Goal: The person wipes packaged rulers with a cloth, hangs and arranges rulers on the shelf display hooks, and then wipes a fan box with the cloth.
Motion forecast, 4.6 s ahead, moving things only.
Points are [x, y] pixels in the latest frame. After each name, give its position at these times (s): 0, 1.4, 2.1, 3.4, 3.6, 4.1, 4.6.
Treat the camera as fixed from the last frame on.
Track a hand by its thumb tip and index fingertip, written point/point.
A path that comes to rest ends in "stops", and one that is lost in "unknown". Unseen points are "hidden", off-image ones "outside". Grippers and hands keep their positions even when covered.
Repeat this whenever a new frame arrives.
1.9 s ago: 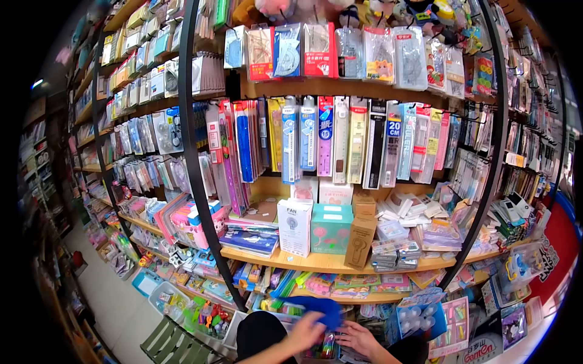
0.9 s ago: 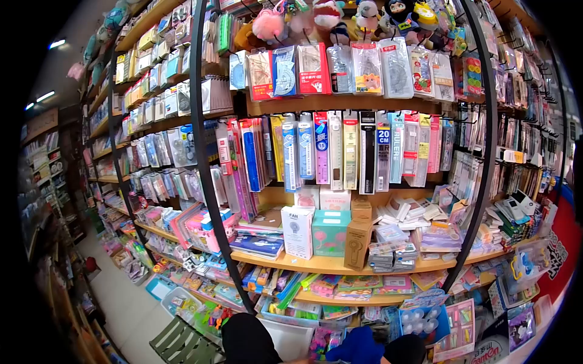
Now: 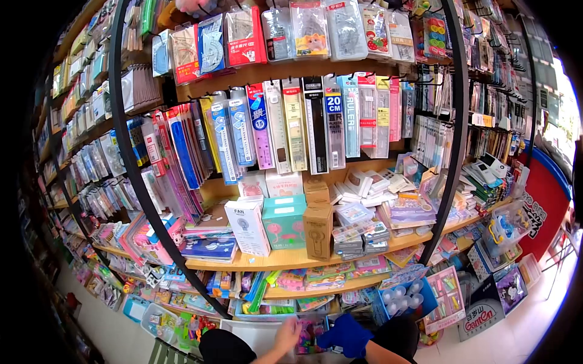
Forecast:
blue cloth: [345, 336] [332, 337] [333, 323] [298, 337] [295, 356] [346, 339] [338, 339]
brown cardboard fan box: [319, 231] [312, 338] [307, 326] [269, 321] [230, 318] outside hidden
left hand: [301, 327]/[295, 322] [317, 349]/[305, 330] [311, 342]/[286, 318] [248, 304]/[245, 303] [198, 306]/[204, 304] outside [167, 339]/[156, 337]
right hand: [324, 341]/[335, 338] [320, 338]/[320, 332] [311, 320]/[307, 305] [285, 342]/[287, 335] [293, 348]/[292, 342] [345, 322]/[335, 329] [339, 324]/[328, 330]

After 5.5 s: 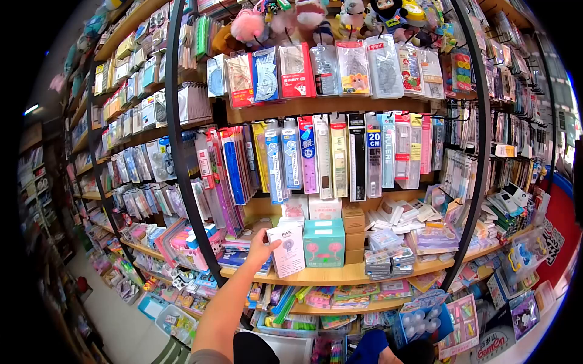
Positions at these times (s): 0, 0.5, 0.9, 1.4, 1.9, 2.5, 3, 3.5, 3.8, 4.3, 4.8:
blue cloth: [369, 348] [367, 320] [335, 337] [359, 324] [350, 327] [327, 333] [341, 351] [348, 348] [327, 334] [319, 339] [338, 356]
white box with purple fan picture: [288, 250] [319, 292] [330, 311] [326, 332] [318, 328] [309, 359] [318, 345] [327, 349] [324, 323] [320, 316] [323, 331]
left hand: [279, 243]/[274, 233] [312, 304]/[307, 290] [322, 324]/[318, 309] [335, 333]/[331, 321] [324, 326]/[318, 319] [303, 317]/[303, 316] [296, 315]/[304, 316] [306, 322]/[299, 319] [330, 330]/[313, 315] [312, 319]/[309, 310] [325, 329]/[305, 312]
right hand: [371, 338]/[362, 339] [347, 318]/[351, 297] [343, 326]/[340, 322] [328, 339]/[332, 331] [323, 351]/[330, 353] [316, 345]/[322, 343] [335, 324]/[323, 326] [326, 334]/[317, 333] [279, 339]/[282, 325] [273, 347]/[278, 333] [325, 336]/[314, 340]

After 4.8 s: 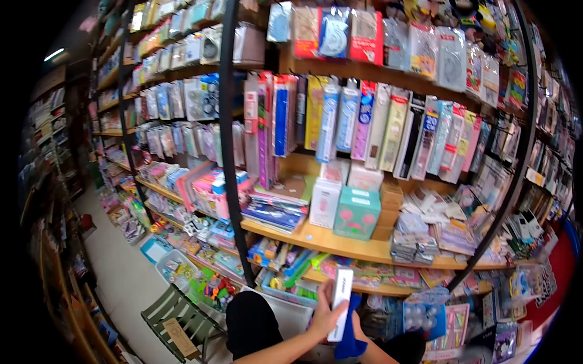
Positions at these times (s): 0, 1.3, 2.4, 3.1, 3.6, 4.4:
blue cloth: [350, 333] [366, 307] [364, 304] [352, 296] [334, 324] [322, 330]
white box with purple fan picture: [340, 304] [320, 289] [327, 302] [332, 313] [316, 296] [244, 279]
left hand: [347, 302]/[330, 281] [304, 275]/[304, 271] [306, 284]/[311, 282] [338, 311]/[332, 297] [304, 284]/[288, 268] [222, 267]/[215, 262]
right hand: [343, 310]/[329, 312] [349, 307]/[355, 296] [348, 298]/[354, 281] [347, 287]/[354, 279] [329, 312]/[332, 304] [328, 319]/[326, 310]

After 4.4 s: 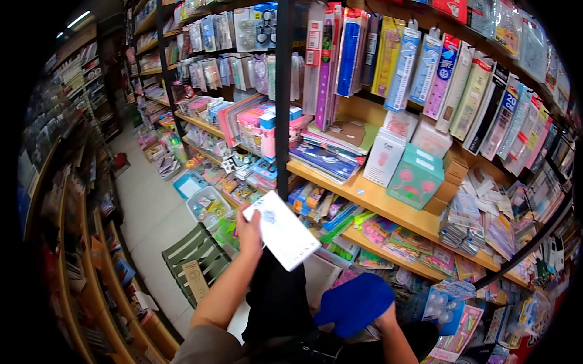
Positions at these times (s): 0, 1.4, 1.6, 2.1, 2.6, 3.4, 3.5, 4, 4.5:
blue cloth: [353, 304] [381, 303] [381, 302] [386, 311] [394, 311] [404, 265] [399, 259] [429, 275] [385, 289]
white box with purple fan picture: [281, 230] [211, 259] stops
white box with pink fan picture: [383, 158] [383, 158] [383, 158] [383, 158] [386, 160] [384, 208] [383, 215] [378, 253] [377, 273]
left hand: [258, 212]/[251, 205] [191, 243]/[187, 245] [194, 237]/[187, 235] [366, 177]/[362, 152] [387, 163]/[381, 139] [393, 251]/[401, 234] [394, 255]/[399, 240] [375, 264]/[382, 245] [379, 283]/[381, 265]
right hand: [363, 293]/[363, 281] [406, 289]/[394, 283] [409, 287]/[396, 280] [414, 297]/[403, 291] [416, 297]/[405, 293] [382, 280]/[390, 262] [377, 275]/[385, 259] [399, 281]/[405, 270] [413, 255]/[409, 264]

